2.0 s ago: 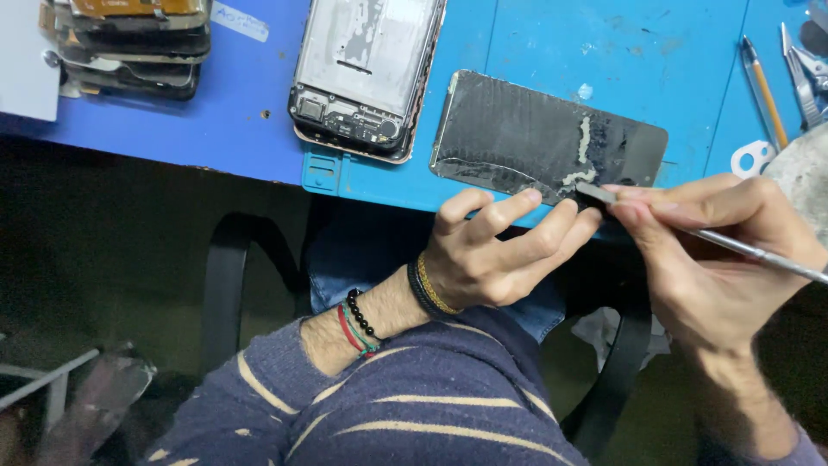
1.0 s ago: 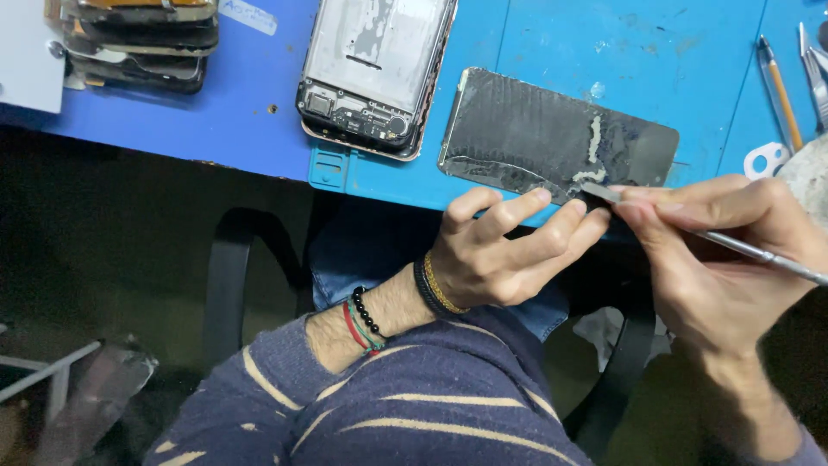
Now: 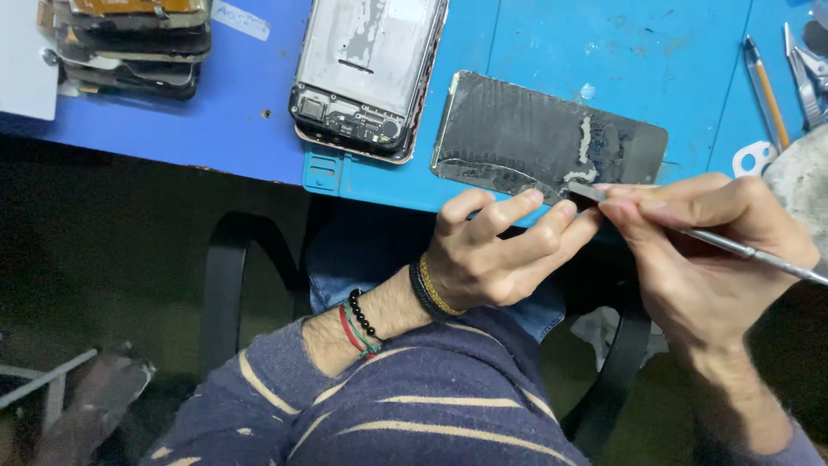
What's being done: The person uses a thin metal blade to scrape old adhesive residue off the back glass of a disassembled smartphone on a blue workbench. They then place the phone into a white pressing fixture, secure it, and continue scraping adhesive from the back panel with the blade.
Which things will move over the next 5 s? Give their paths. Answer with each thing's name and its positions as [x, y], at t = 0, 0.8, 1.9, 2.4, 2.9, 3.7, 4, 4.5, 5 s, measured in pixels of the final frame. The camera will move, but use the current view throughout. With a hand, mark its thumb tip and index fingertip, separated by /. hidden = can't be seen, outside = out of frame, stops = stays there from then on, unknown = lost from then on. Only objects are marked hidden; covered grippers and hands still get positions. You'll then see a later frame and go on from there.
cracked black phone glass panel: [549, 141] [549, 140] [549, 142] [552, 141] [548, 143] [549, 145] [551, 147] [568, 144] [567, 160]
thin metal scraper blade: [700, 234] [710, 239] [700, 237] [698, 243] [699, 242] [694, 248] [711, 245] outside outside
left hand: [555, 239]/[594, 219] [553, 237]/[594, 219] [552, 237]/[592, 220] [557, 238]/[593, 222] [551, 239]/[590, 222] [550, 242]/[589, 225] [555, 242]/[596, 221] [554, 259]/[613, 224] [551, 282]/[600, 250]
right hand: [623, 196]/[668, 228] [634, 199]/[674, 217] [616, 202]/[660, 219] [624, 200]/[661, 228] [620, 203]/[662, 233] [613, 207]/[651, 237] [621, 203]/[662, 230] [721, 144]/[761, 146] [735, 148]/[760, 164]

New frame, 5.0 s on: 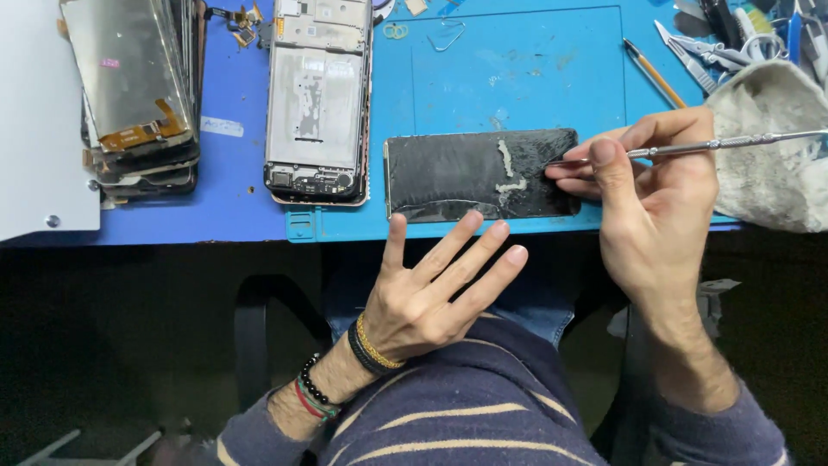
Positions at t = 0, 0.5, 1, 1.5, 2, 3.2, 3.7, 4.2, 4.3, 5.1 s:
cracked black phone glass panel: [483, 175] [475, 175] [474, 173] [472, 175] [477, 179] [437, 185] [554, 151] outside outside outside
thin metal scraper blade: [690, 148] [668, 152] [663, 155] [669, 155] hidden [525, 91] stops
left hand: [492, 283]/[520, 248] [516, 267]/[564, 239] [552, 287]/[595, 269] [505, 267]/[520, 222] [470, 323]/[492, 304] outside/[361, 462] [321, 332]/[284, 286] [348, 336]/[305, 322] [342, 336]/[303, 322] outside
right hand: [605, 139]/[633, 147] [590, 138]/[621, 139] [592, 137]/[623, 146] [602, 137]/[635, 146] [799, 145]/[718, 162] [453, 234]/[423, 138] [558, 138]/[551, 110] outside outside outside

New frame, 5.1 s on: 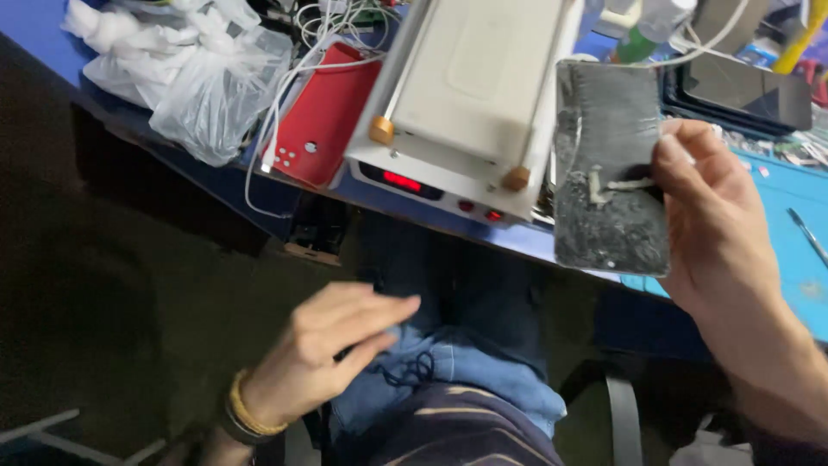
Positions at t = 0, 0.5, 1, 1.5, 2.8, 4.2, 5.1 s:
cracked black phone glass panel: [611, 167] [542, 99] [472, 115] [453, 121] [471, 152] [471, 152] [458, 131]
left hand: [395, 339]/[412, 305] [419, 115]/[449, 30] [384, 77]/[429, 5] [392, 96]/[432, 20] [412, 140]/[439, 68] [460, 287]/[484, 231] [421, 128]/[429, 57]
right hand: [671, 145]/[656, 139] [592, 88]/[585, 58] [496, 115]/[547, 22] [537, 128]/[554, 77] [545, 160]/[558, 105] [527, 169]/[525, 161] [487, 150]/[451, 121]

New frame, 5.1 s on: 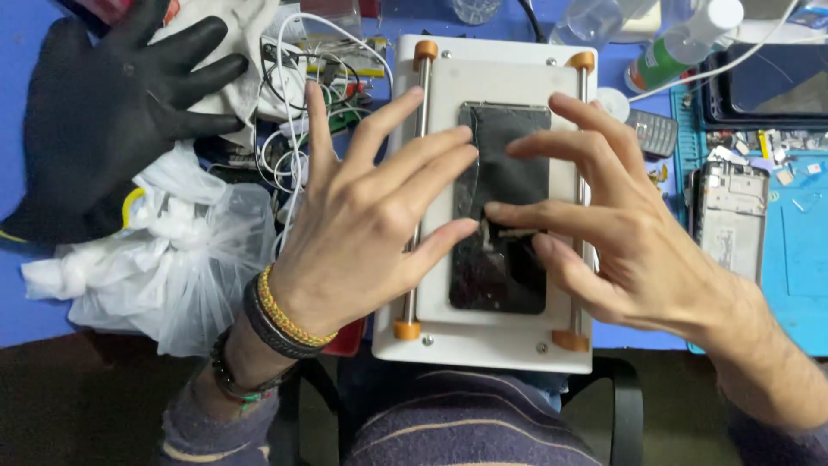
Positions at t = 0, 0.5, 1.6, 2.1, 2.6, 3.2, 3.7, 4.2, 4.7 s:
cracked black phone glass panel: [501, 207] [498, 202] [505, 182] [504, 190] [504, 190] [510, 193] [506, 196] [498, 198] [504, 193]
left hand: [471, 231]/[465, 160] [465, 217]/[464, 162] [480, 292]/[473, 146] [472, 256]/[473, 164] [467, 242]/[464, 173] [480, 248]/[472, 150] [478, 234]/[472, 135] [471, 240]/[478, 142] [478, 239]/[470, 105]
right hand: [546, 245]/[501, 221] [541, 281]/[511, 196] [543, 238]/[551, 125] [537, 250]/[511, 189] [560, 255]/[521, 192] [555, 244]/[544, 174] [555, 247]/[547, 179] [537, 274]/[533, 200] [545, 300]/[547, 229]

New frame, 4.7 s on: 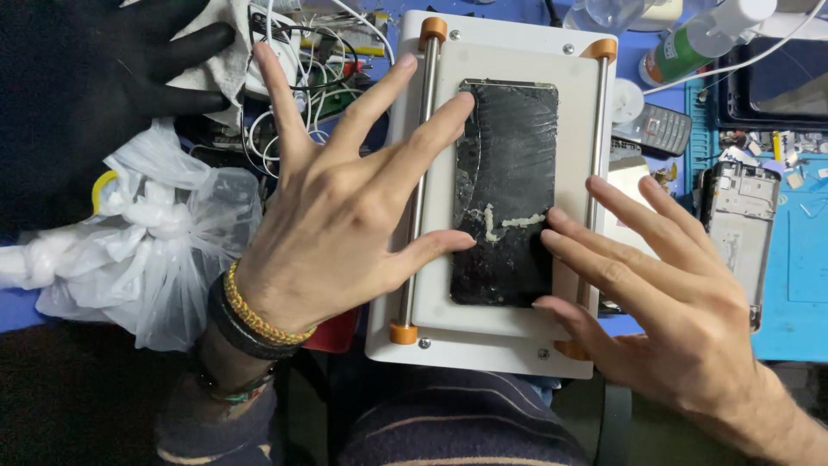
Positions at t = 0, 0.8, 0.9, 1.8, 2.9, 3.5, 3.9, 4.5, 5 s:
cracked black phone glass panel: [505, 193] [502, 196] [499, 195] [497, 195] [515, 206] [515, 206] [515, 206] [509, 212] [507, 216]
left hand: [475, 244]/[468, 96] [460, 251]/[462, 142] [458, 247]/[463, 136] [476, 268]/[471, 123] [455, 174]/[446, 81] [443, 175]/[435, 94] [416, 286]/[416, 229] [474, 280]/[478, 174] [470, 269]/[494, 196]
right hand: [546, 309]/[551, 235] [541, 244]/[520, 166] [542, 243]/[518, 160] [545, 214]/[531, 134] [594, 194]/[612, 100] [602, 187]/[632, 100] [614, 298]/[611, 230] [546, 257]/[543, 168] [552, 264]/[559, 159]

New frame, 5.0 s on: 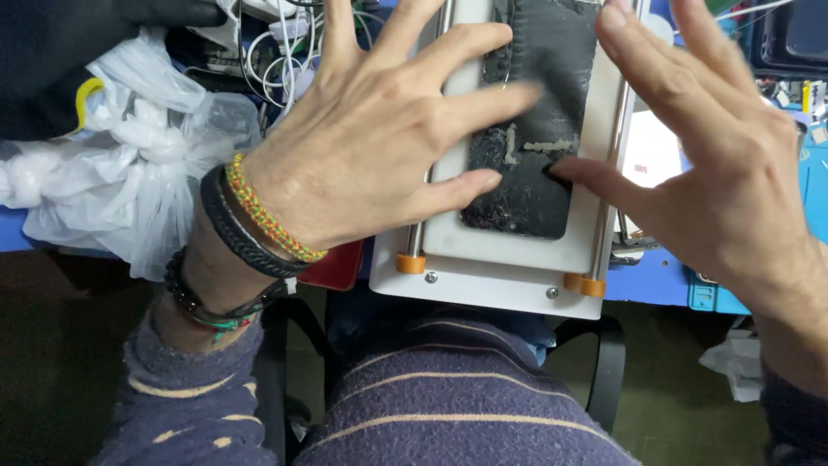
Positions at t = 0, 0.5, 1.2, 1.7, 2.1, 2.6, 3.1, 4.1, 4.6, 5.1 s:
cracked black phone glass panel: [532, 114] [521, 109] [541, 112] [541, 112] [540, 104] [535, 110] [534, 111] [514, 153] stops
left hand: [483, 180]/[520, 88] [495, 167]/[511, 82] [478, 214]/[491, 116] [473, 228]/[472, 121] [488, 247]/[514, 161] [497, 242]/[512, 169] [517, 242]/[512, 165] [502, 367]/[503, 272] [408, 308]/[434, 280] [516, 360]/[502, 257]
right hand: [573, 177]/[601, 38] [564, 177]/[546, 142] [617, 161]/[622, 100] [605, 161]/[613, 89] [594, 15]/outside [615, 26]/[629, 3] [611, 17]/[625, 1] outside outside outside

